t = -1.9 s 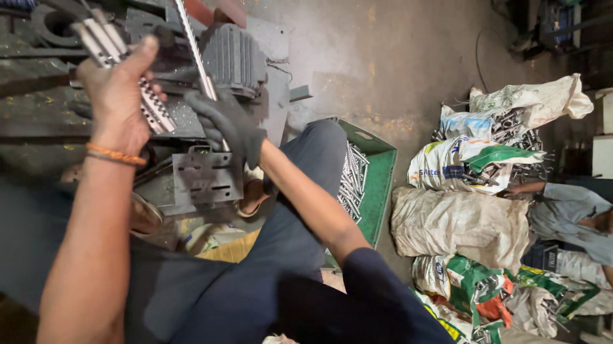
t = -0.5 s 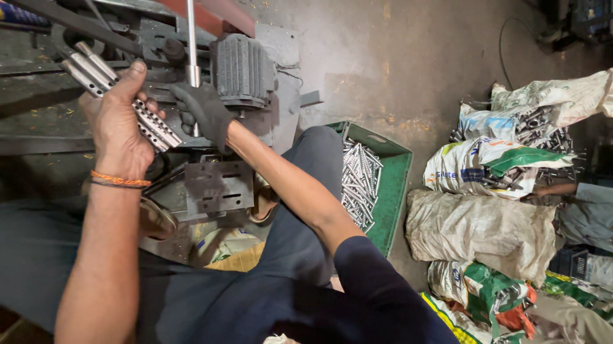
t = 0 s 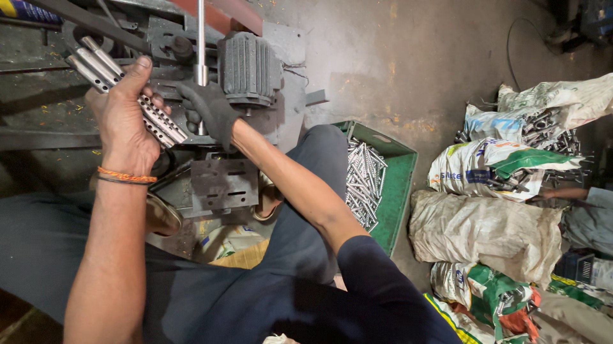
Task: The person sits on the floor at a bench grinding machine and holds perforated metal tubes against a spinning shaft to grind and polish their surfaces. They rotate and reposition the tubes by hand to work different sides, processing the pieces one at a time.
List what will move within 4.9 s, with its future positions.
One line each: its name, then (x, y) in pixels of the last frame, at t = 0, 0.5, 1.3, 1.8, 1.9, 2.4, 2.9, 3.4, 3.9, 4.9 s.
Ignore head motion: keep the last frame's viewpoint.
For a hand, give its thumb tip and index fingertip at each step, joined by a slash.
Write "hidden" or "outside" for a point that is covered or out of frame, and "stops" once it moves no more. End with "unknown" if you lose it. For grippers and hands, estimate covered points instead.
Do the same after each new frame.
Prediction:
bundle of perforated metal tubes: (127, 94) (142, 94) (127, 75) (124, 69) (124, 67) (113, 59) (107, 57) (107, 61) (95, 42) (106, 45)
steel mandrel rod with handle: (201, 78) (203, 72) (195, 19) outside outside outside outside outside outside (351, 107)
perforated metal tube: (201, 29) (202, 29) hidden hidden hidden hidden hidden hidden hidden (400, 95)
left hand: (145, 60)/(138, 70) (156, 62)/(149, 73) (144, 39)/(138, 53) (141, 30)/(130, 44) (141, 30)/(130, 44) (128, 16)/(123, 31) (124, 14)/(115, 30) (124, 19)/(118, 35) outside/(107, 19) (89, 5)/(92, 12)
right hand: (177, 84)/(184, 93) (178, 76)/(178, 89) (167, 14)/(166, 28) outside/(157, 1) outside outside outside outside outside (348, 83)/(344, 104)

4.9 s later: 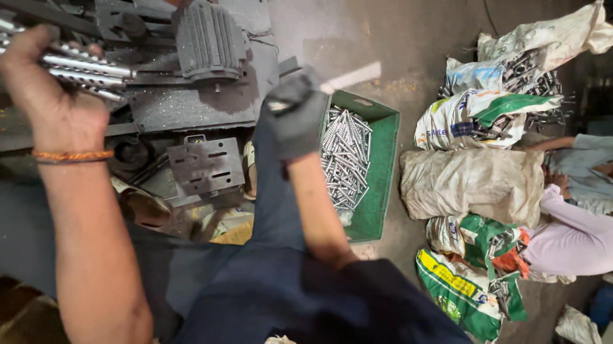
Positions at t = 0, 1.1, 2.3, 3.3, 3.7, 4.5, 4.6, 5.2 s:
bundle of perforated metal tubes: (67, 65) hidden (96, 79) (104, 84) (104, 82) (102, 82) (101, 82) (92, 80)
steel mandrel rod with handle: (311, 93) (235, 131) (170, 61) (166, 63) (166, 63) (164, 58) (163, 57) (162, 44)
right hand: (305, 71)/(305, 91) (239, 152)/(247, 147) (148, 66)/(162, 76) (142, 68)/(153, 78) (141, 66)/(150, 79) (135, 56)/(140, 67) (134, 56)/(134, 65) (133, 46)/(139, 58)

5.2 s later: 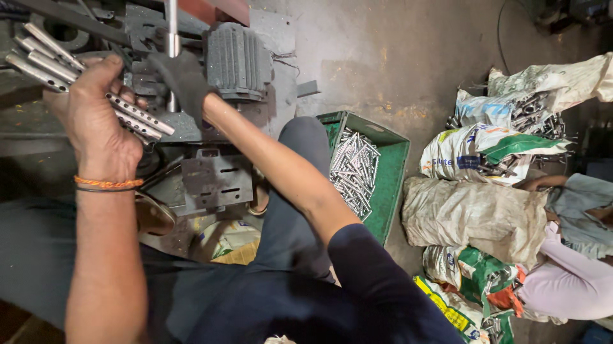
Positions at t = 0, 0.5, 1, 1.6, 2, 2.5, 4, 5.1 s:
bundle of perforated metal tubes: (88, 86) (81, 83) (74, 82) (88, 82) (97, 85) (103, 89) (108, 96) (103, 93)
steel mandrel rod with handle: (173, 48) (179, 34) (162, 11) (145, 17) (146, 39) (151, 50) (160, 30) (152, 35)
perforated metal tube: (173, 14) (179, 6) hidden hidden hidden hidden hidden (151, 4)
left hand: (110, 60)/(100, 67) (105, 54)/(92, 60) (99, 52)/(88, 59) (114, 53)/(101, 61) (123, 60)/(108, 66) (127, 63)/(112, 68) (131, 69)/(116, 75) (125, 66)/(114, 72)
right hand: (140, 48)/(146, 61) (145, 33)/(146, 45) (124, 5)/(130, 22) outside outside outside outside (110, 27)/(108, 50)

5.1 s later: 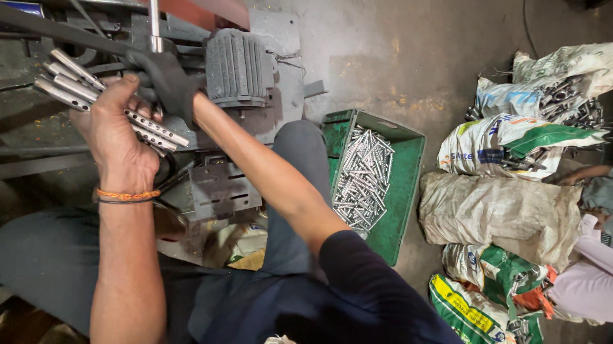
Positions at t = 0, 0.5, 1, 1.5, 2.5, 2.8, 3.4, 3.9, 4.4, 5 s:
bundle of perforated metal tubes: (111, 105) (108, 100) (122, 106) (140, 114) (151, 93) (172, 99) (127, 82) (136, 93) (171, 133) (127, 102)
steel mandrel rod with handle: (157, 45) (171, 72) (191, 88) (207, 115) (237, 143) (241, 152) (251, 168) (295, 163) (304, 168) (219, 72)
perforated metal tube: (154, 15) (166, 31) (173, 63) (168, 80) (185, 76) (202, 84) (149, 49) (172, 74) (187, 119) (206, 29)
left hand: (130, 78)/(120, 85) (128, 72)/(118, 80) (119, 64)/(82, 55) (136, 68)/(123, 74) (172, 84)/(171, 71) (191, 96)/(190, 82) (152, 63)/(132, 51) (144, 107)/(129, 84) (167, 135)/(164, 129) (149, 111)/(139, 96)
right hand: (117, 40)/(116, 62) (135, 74)/(122, 84) (169, 103)/(178, 99) (201, 140)/(201, 107) (230, 161)/(229, 144) (229, 169)/(234, 164) (252, 190)/(252, 187) (303, 188)/(304, 182) (302, 190)/(310, 175) (201, 82)/(210, 89)

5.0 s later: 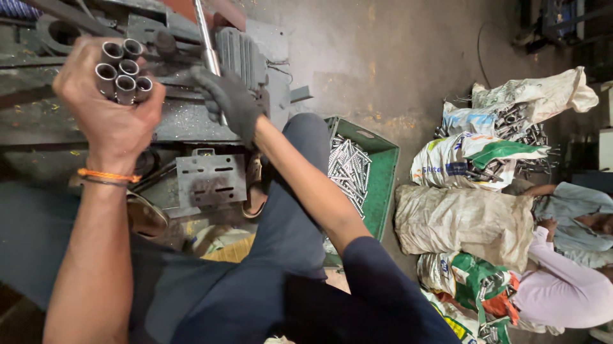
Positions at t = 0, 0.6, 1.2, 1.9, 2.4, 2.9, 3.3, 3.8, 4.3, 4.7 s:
bundle of perforated metal tubes: (123, 72) (77, 95) (94, 91) (105, 90) (102, 92) (97, 94) (95, 93) (90, 82) (96, 67) (116, 73)
steel mandrel rod with handle: (212, 63) (187, 32) (176, 17) (187, 16) (171, 14) (173, 11) (172, 11) (165, 17) (330, 132) (306, 163)
perforated metal tube: (202, 21) (184, 10) hidden hidden hidden hidden hidden hidden hidden hidden
left hand: (143, 84)/(135, 66) (64, 49)/(70, 77) (98, 56)/(95, 79) (115, 59)/(110, 78) (112, 62)/(107, 79) (110, 67)/(100, 82) (110, 68)/(100, 79) (95, 53)/(91, 69) (62, 34)/(80, 43) (67, 30)/(80, 44)
right hand: (193, 71)/(201, 79) (168, 40)/(177, 53) (151, 11)/(159, 26) outside/(164, 16) outside/(137, 5) outside outside/(138, 9) (141, 14)/(146, 36) (314, 128)/(317, 128) (302, 171)/(290, 180)

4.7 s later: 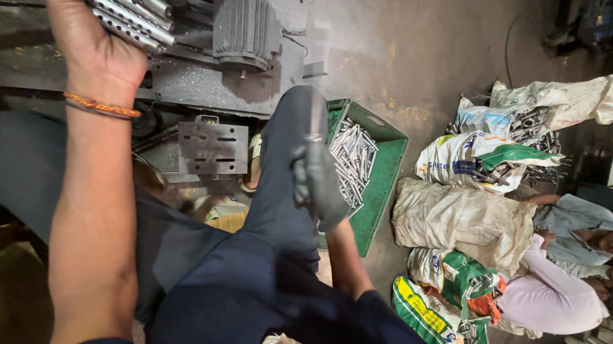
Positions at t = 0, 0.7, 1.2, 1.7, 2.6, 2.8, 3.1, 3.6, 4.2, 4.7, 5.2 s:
bundle of perforated metal tubes: (125, 17) (159, 24) (118, 19) (114, 34) (144, 55) (143, 54) (142, 54) (136, 52) (106, 32) (86, 26) (89, 27)
steel mandrel rod with handle: (315, 139) (251, 114) (210, 16) (192, 20) (189, 19) (189, 19) (190, 19) (191, 18) (191, 15) (193, 5) outside
perforated metal tube: hidden (189, 27) outside outside outside outside outside outside outside outside outside
left hand: outside (185, 8)/(186, 6) outside (131, 3)/(127, 9) (164, 30)/(156, 34) (162, 28)/(156, 34) (159, 27)/(156, 31) (148, 22)/(144, 27) outside/(110, 5) outside outside/(94, 3)
right hand: (310, 147)/(296, 154) (237, 128)/(238, 120) (188, 23)/(198, 35) (175, 29)/(181, 35) (168, 25)/(171, 34) (168, 26)/(171, 34) (173, 28)/(179, 34) (173, 25)/(181, 33) (172, 23)/(181, 34) (170, 11)/(179, 23) outside

